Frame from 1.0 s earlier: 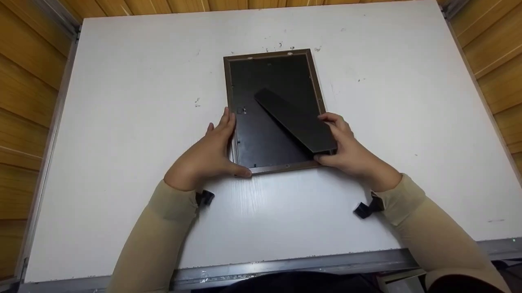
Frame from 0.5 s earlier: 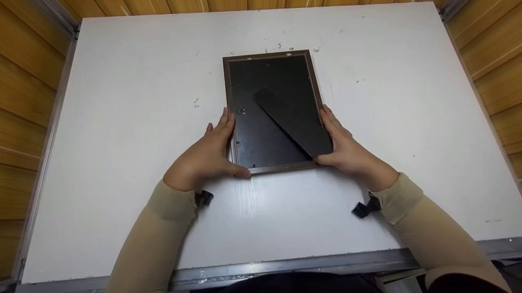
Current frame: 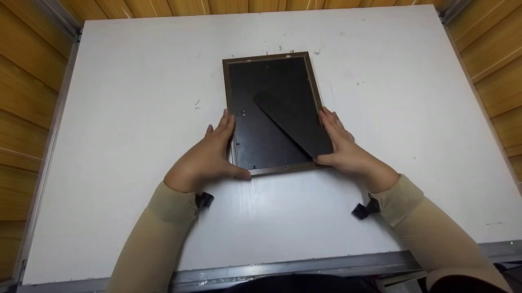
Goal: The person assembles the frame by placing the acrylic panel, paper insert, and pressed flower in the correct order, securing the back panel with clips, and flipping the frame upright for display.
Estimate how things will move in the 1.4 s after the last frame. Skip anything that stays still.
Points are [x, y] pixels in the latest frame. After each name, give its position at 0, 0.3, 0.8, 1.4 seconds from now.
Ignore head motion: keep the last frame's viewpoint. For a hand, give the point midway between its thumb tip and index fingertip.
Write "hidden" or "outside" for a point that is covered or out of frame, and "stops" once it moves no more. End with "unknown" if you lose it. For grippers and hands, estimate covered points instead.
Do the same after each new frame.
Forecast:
left hand: [247, 148] [247, 147] [247, 147] [227, 105]
right hand: [323, 136] [323, 135] [322, 136] [309, 125]

